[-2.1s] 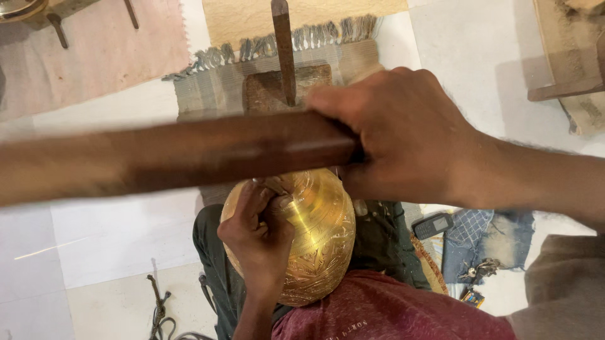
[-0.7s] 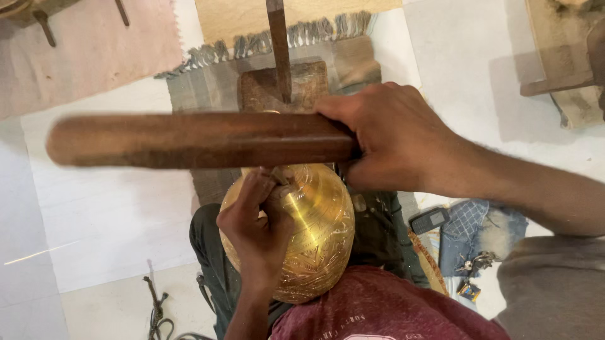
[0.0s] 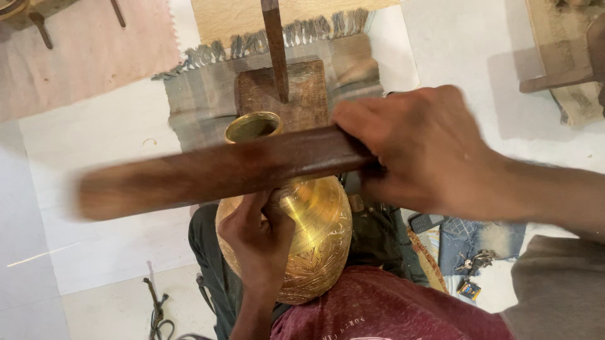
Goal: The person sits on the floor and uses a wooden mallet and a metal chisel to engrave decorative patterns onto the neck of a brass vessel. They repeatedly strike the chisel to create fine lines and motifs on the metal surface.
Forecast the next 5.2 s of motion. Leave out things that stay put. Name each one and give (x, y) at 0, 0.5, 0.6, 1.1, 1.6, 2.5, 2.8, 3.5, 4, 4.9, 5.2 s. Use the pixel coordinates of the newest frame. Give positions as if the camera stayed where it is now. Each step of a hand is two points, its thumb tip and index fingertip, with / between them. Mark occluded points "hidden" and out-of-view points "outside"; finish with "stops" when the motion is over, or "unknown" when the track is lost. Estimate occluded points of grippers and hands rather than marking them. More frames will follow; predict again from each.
wooden mallet: (232, 170) (202, 175) (201, 163) (185, 122) (181, 121) (307, 133) (262, 154) (173, 99) (185, 140) (224, 148) (214, 128)
left hand: (274, 203)/(267, 169) (272, 210)/(274, 183) (270, 205)/(271, 175) (273, 209)/(271, 172) (274, 206)/(272, 170) (265, 200)/(280, 180) (267, 193)/(280, 181) (263, 201)/(275, 174) (267, 199)/(277, 178) (266, 202)/(266, 168) (266, 200)/(268, 166)
right hand: (369, 147)/(362, 139) (354, 154)/(344, 145) (345, 152)/(340, 143) (347, 164)/(339, 142) (312, 171)/(295, 137) (384, 185)/(371, 151) (398, 157)/(381, 133) (345, 165)/(330, 130) (365, 157)/(343, 135) (354, 159)/(336, 137) (365, 153)/(341, 135)

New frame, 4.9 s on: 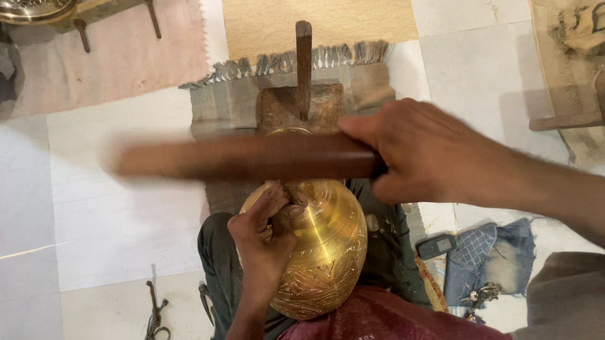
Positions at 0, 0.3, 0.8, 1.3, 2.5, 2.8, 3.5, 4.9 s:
wooden mallet: (251, 158) (243, 138) (365, 86) (266, 96) (296, 56) (260, 152) (259, 165) (234, 128)
metal chisel: (292, 193) (293, 188) (271, 186) (288, 185) (281, 185) (282, 189) (288, 194) (286, 187)
left hand: (282, 214)/(286, 181) (282, 212)/(287, 179) (278, 194)/(277, 175) (277, 210)/(282, 172) (275, 208)/(279, 173) (275, 208)/(286, 188) (278, 205)/(287, 190) (275, 210)/(282, 174)
right hand: (374, 179)/(358, 157) (385, 174)/(363, 155) (362, 184)/(367, 172) (369, 192)/(363, 161) (353, 152)/(354, 124) (380, 168)/(357, 148) (356, 171)/(345, 155) (361, 169)/(344, 150)

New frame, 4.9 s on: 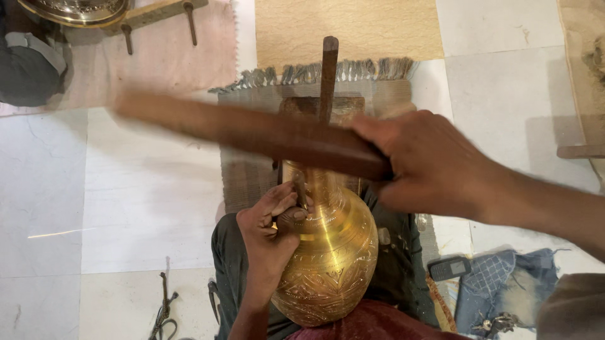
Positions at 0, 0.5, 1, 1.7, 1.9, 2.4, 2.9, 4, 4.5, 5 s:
wooden mallet: (257, 132) (285, 145) (305, 153) (320, 133) (338, 116) (348, 143) (322, 98) (284, 100) (304, 146) (325, 153)
metal chisel: (302, 193) (304, 191) (311, 189) (317, 190) (320, 190) (293, 179) (309, 183) (311, 184) (316, 185) (322, 187)
left hand: (288, 214)/(298, 180) (294, 224)/(296, 180) (294, 225)/(297, 181) (302, 216)/(306, 179) (312, 214)/(310, 180) (291, 188)/(292, 172) (300, 197)/(303, 171) (302, 210)/(303, 172) (317, 207)/(311, 174) (313, 214)/(317, 175)
right hand: (376, 180)/(360, 161) (397, 190)/(379, 172) (405, 195)/(385, 178) (408, 216)/(395, 188) (410, 215)/(400, 187) (392, 215)/(393, 194) (383, 188)/(381, 153) (391, 180)/(364, 159) (395, 193)/(378, 171) (413, 197)/(393, 166)

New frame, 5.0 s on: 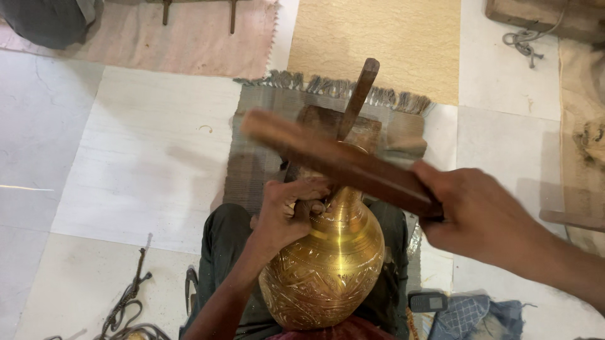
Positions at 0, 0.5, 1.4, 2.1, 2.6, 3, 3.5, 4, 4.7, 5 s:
wooden mallet: (342, 163) (360, 162) (391, 142) (395, 153) (391, 176) (402, 178) (483, 152) (501, 165) (454, 183) (486, 176)
metal chisel: (331, 195) (344, 195) (357, 191) (363, 192) (364, 200) (368, 202) (383, 201) (389, 204) stops
engraved brass vessel: (325, 248) (328, 251) (331, 250) (334, 251) (335, 251) (337, 253) stops
left hand: (316, 220)/(330, 182) (336, 214)/(342, 187) (341, 219)/(349, 186) (344, 213)/(357, 185) (344, 209)/(363, 192) (346, 208)/(370, 196) (340, 208)/(369, 189) (346, 206)/(379, 191) (369, 209)/(382, 192) (365, 215)/(382, 193)
right hand: (418, 223)/(404, 190) (423, 221)/(424, 202) (428, 220)/(426, 197) (433, 225)/(434, 204) (456, 233)/(464, 212) (462, 232)/(465, 209) (458, 227)/(475, 211) (473, 236)/(484, 222) (486, 248)/(500, 224) (471, 240)/(486, 225)

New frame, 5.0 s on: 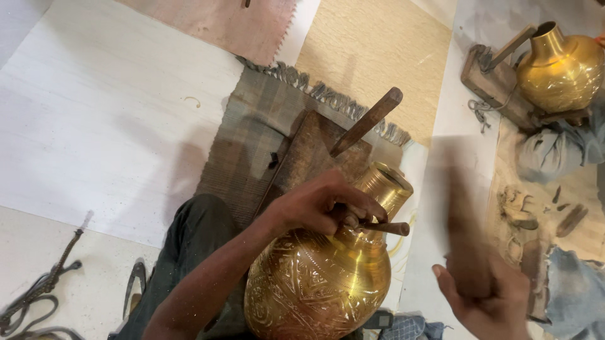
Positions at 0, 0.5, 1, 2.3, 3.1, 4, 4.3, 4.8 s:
wooden mallet: (463, 217) (438, 217) (426, 208) (389, 186) (380, 187) (433, 138) (433, 163) (410, 173)
metal chisel: (386, 228) (385, 227) (361, 190) (363, 208) (359, 212) (368, 206) (353, 184) (367, 205)
left hand: (356, 233)/(378, 215) (357, 229)/(380, 211) (351, 204)/(363, 184) (340, 220)/(366, 192) (346, 219)/(365, 203) (338, 208)/(363, 202) (345, 202)/(360, 177) (347, 214)/(373, 195)
right hand: (440, 271)/(455, 260) (435, 265)/(450, 256) (398, 277)/(410, 260) (454, 260)/(454, 234) (446, 246)/(454, 223) (442, 240)/(461, 226) (415, 244)/(426, 222) (425, 252)/(437, 224)

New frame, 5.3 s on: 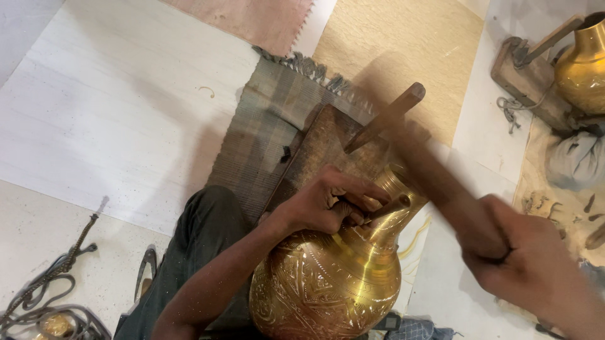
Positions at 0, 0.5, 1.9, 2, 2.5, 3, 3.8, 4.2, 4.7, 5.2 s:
wooden mallet: (435, 170) (434, 174) (522, 157) (427, 195) (421, 195) (486, 198) (552, 143) (440, 185) (449, 185) (431, 184)
left hand: (369, 231)/(389, 200) (367, 233)/(391, 202) (360, 219)/(390, 207) (359, 219)/(390, 207) (367, 218)/(390, 207) (362, 215)/(385, 205) (365, 212)/(386, 207) (371, 216)/(387, 210) (364, 208)/(386, 204) (364, 211)/(382, 203)
right hand: (461, 244)/(469, 219) (467, 262)/(480, 240) (463, 261)/(478, 235) (473, 274)/(485, 246) (474, 275)/(479, 243) (463, 243)/(480, 232) (485, 251)/(496, 237) (480, 262)/(488, 234) (477, 256)/(492, 223) (484, 266)/(490, 226)

